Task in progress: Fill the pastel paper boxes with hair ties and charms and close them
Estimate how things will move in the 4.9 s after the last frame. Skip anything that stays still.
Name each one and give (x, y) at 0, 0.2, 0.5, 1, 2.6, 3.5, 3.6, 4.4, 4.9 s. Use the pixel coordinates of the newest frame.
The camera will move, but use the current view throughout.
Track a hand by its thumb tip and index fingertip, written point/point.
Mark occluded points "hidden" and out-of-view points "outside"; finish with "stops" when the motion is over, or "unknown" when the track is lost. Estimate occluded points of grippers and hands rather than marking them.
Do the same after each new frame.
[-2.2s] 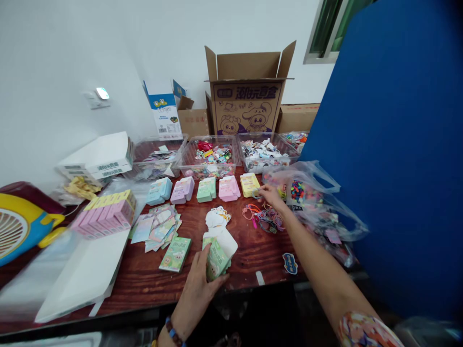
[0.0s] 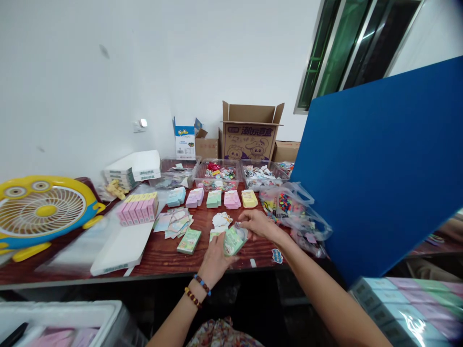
green paper box: (234, 241) (235, 241) (236, 234) (244, 238) (242, 221) (240, 234) (241, 235) (235, 237) (234, 237)
left hand: (235, 258)/(229, 233) (239, 257)/(231, 233) (243, 246)/(231, 231) (245, 249)/(236, 233) (247, 234)/(237, 218) (239, 232)/(237, 224) (238, 233)/(237, 226) (233, 236)/(228, 227) (231, 236)/(229, 224)
right hand: (239, 227)/(238, 226) (239, 230)/(237, 232) (267, 213)/(263, 214) (278, 202)/(279, 204) unknown

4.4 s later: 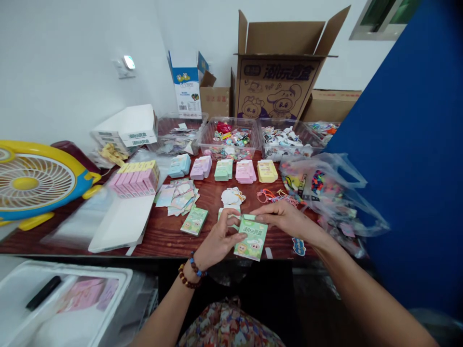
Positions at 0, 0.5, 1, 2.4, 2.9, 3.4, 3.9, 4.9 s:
green paper box: (251, 238) (248, 235) (246, 242) (200, 217) (197, 216) stops
green paper box: (226, 215) (226, 215) (226, 215) (227, 228) (229, 227) (231, 237) (237, 236) (245, 249)
left hand: (248, 235)/(240, 218) (244, 231)/(241, 211) (242, 236)/(245, 217) (202, 221)/(195, 202) (194, 213)/(190, 202) (241, 230)/(239, 219) (237, 233)/(235, 213) (246, 240)/(243, 226)
right hand: (255, 220)/(248, 219) (255, 224)/(245, 214) (255, 224)/(246, 222) (224, 215)/(223, 211) (230, 215)/(234, 211) (238, 220)/(247, 224) (240, 226)/(247, 228) (252, 228)/(248, 220)

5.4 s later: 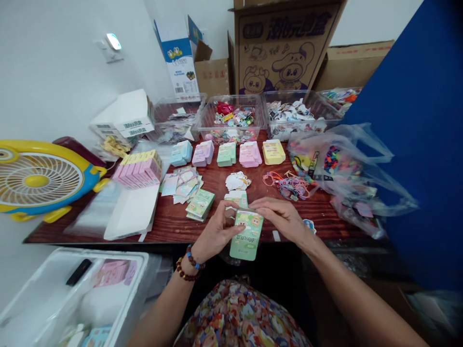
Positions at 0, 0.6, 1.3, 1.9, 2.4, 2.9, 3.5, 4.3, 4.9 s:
green paper box: (246, 234) (245, 237) (246, 235) (219, 218) (175, 219) (176, 210) (209, 209) (229, 218) (237, 214)
pastel picture card: hidden hidden hidden hidden (183, 177) (186, 173) (209, 198) (233, 212) hidden
white die-cut sticker: hidden hidden hidden hidden hidden hidden (223, 180) (241, 181) (246, 197)
left hand: (247, 226)/(238, 211) (246, 229)/(238, 210) (247, 227)/(245, 207) (227, 225)/(204, 192) (190, 218)/(169, 205) (190, 217)/(169, 204) (216, 222)/(200, 196) (231, 235)/(222, 208) (240, 228)/(232, 203)
right hand: (257, 210)/(248, 211) (252, 214)/(243, 211) (255, 220)/(248, 213) (222, 203)/(224, 203) (191, 177)/(195, 178) (192, 171)/(197, 171) (222, 197)/(224, 199) (244, 178)/(246, 179) (255, 199)/(258, 202)

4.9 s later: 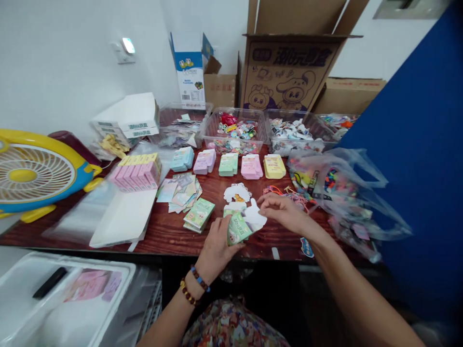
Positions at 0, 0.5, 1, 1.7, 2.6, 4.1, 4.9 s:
green paper box: (239, 227) (250, 231) (245, 224) (246, 223) (250, 227) (263, 216) (265, 215)
purple hair tie with charm: hidden hidden hidden hidden (284, 206) (272, 208) (275, 205)
left hand: (241, 243)/(236, 215) (243, 245)/(250, 214) (245, 240)/(245, 213) (245, 236)/(241, 210) (251, 242)/(243, 216) (263, 232)/(253, 205) (269, 229)/(260, 205)

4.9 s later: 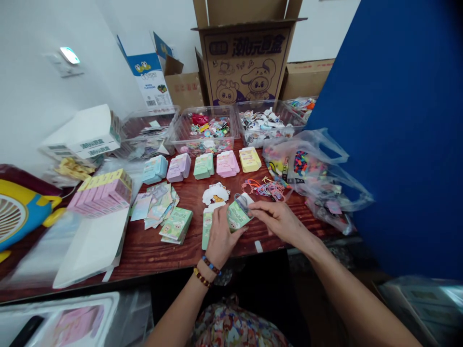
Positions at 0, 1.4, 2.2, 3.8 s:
green paper box: (239, 213) (249, 218) (249, 214) (248, 220)
purple hair tie with charm: (243, 202) (258, 209) (255, 204) (252, 213)
left hand: (245, 226)/(232, 205) (251, 232)/(244, 207) (251, 229)/(241, 207) (251, 231)/(242, 210)
right hand: (253, 211)/(245, 210) (262, 204)/(253, 205) (261, 199)/(256, 198) (298, 169)/(297, 173)

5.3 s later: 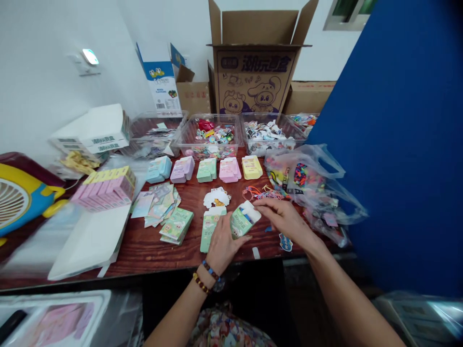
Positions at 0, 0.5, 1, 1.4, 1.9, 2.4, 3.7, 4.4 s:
green paper box: (243, 220) (235, 222) (234, 229) (235, 245) (235, 253) (231, 262) (225, 262) (176, 222)
left hand: (249, 236)/(235, 213) (245, 235)/(227, 215) (238, 237)/(227, 215) (229, 244)/(227, 224) (230, 251)/(228, 233) (227, 257)/(221, 239) (221, 255)/(221, 236) (182, 235)/(169, 213)
right hand: (257, 211)/(251, 213) (243, 228)/(237, 222) (243, 231)/(239, 217) (243, 235)/(236, 223) (245, 237)/(240, 234) (236, 237)/(233, 238) (232, 247)/(227, 241) (211, 228)/(214, 216)

